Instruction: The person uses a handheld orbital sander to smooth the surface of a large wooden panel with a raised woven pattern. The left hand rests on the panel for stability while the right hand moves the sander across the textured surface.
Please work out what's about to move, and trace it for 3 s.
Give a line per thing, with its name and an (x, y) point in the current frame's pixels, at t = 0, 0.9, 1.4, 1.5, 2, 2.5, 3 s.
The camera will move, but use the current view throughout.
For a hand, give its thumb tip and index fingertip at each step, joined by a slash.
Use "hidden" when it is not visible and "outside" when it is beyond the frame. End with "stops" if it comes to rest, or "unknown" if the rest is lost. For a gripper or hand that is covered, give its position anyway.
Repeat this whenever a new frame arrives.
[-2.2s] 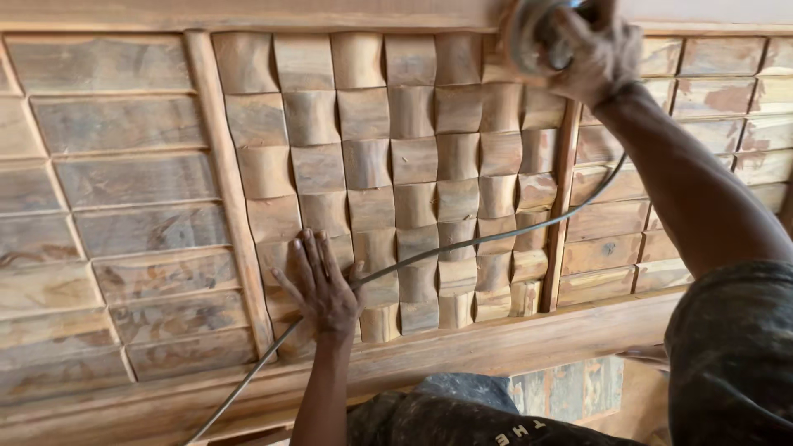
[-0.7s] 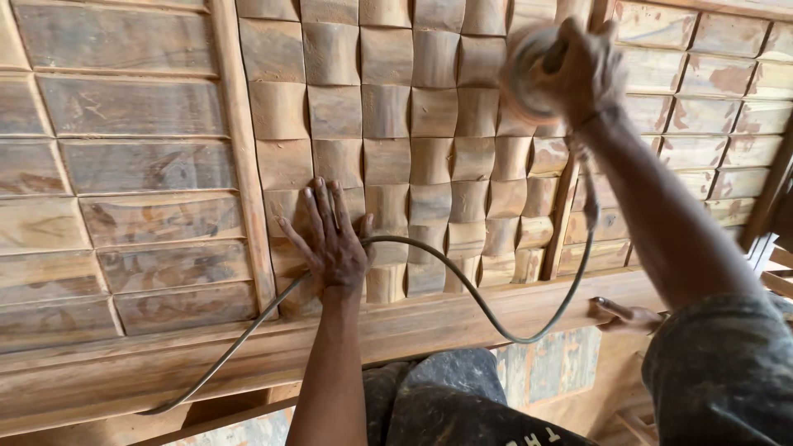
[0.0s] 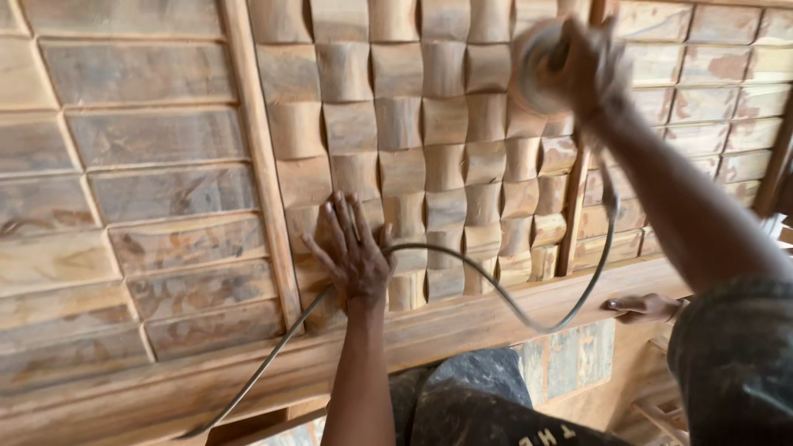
corded orbital sander: (546, 68) (516, 125) (493, 74) (509, 94) (517, 82) (520, 90) (513, 143)
left hand: (386, 225)/(351, 197) (376, 231)/(338, 206) (373, 235)/(340, 208) (375, 236)/(342, 209) (382, 240)/(346, 211) (379, 235)/(345, 207) (375, 231)/(340, 205)
right hand: (548, 59)/(568, 49) (517, 122)/(539, 108) (505, 63)/(523, 63) (516, 79)/(535, 77) (531, 71)/(545, 72) (527, 85)/(541, 84) (517, 124)/(529, 120)

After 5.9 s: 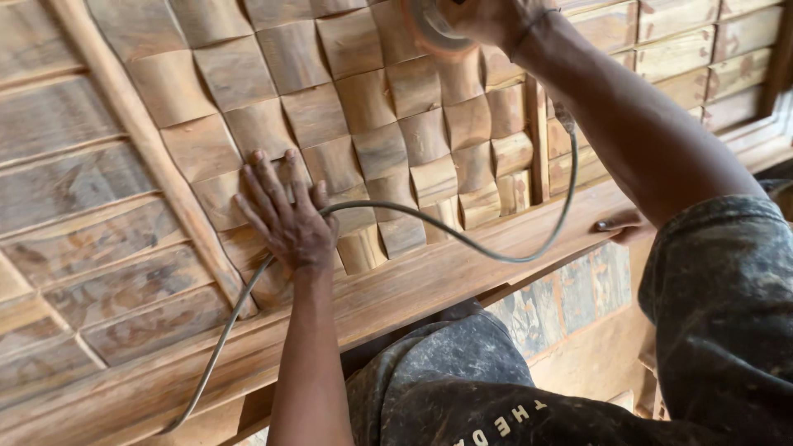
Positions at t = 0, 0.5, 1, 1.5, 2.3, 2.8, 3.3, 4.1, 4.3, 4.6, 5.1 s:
corded orbital sander: hidden (482, 54) (484, 57) (479, 130) (471, 73) (484, 126) (446, 157) (471, 109) (496, 68) (471, 59) (447, 90)
left hand: (320, 179)/(292, 150) (330, 174)/(296, 142) (340, 175)/(304, 143) (337, 177)/(304, 146) (334, 181)/(307, 151) (331, 181)/(303, 151) (322, 182)/(293, 153) (329, 181)/(301, 151) (333, 180)/(305, 149) (327, 173)/(296, 144) (312, 158)/(284, 129)

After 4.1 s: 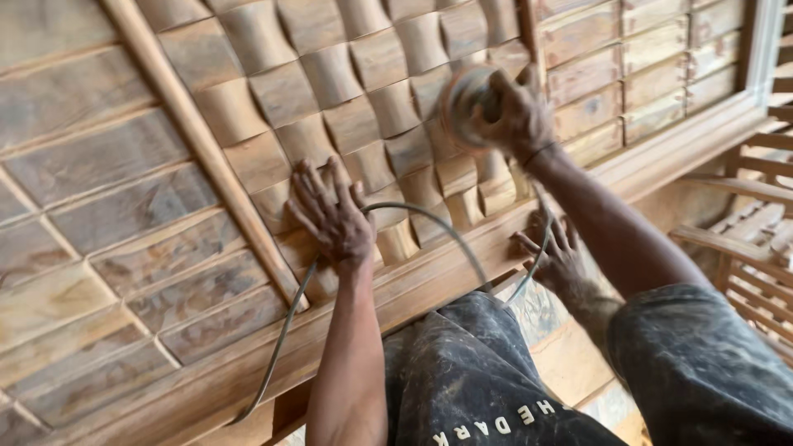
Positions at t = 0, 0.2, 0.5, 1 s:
corded orbital sander: (478, 105) (498, 66) (475, 60) (457, 90)
left hand: (357, 181)/(331, 156) (360, 180)/(335, 154) (354, 174)/(326, 150) (337, 162)/(313, 138)
right hand: (476, 108)/(488, 86) (501, 86)/(503, 55) (476, 85)/(471, 58) (461, 110)/(458, 97)

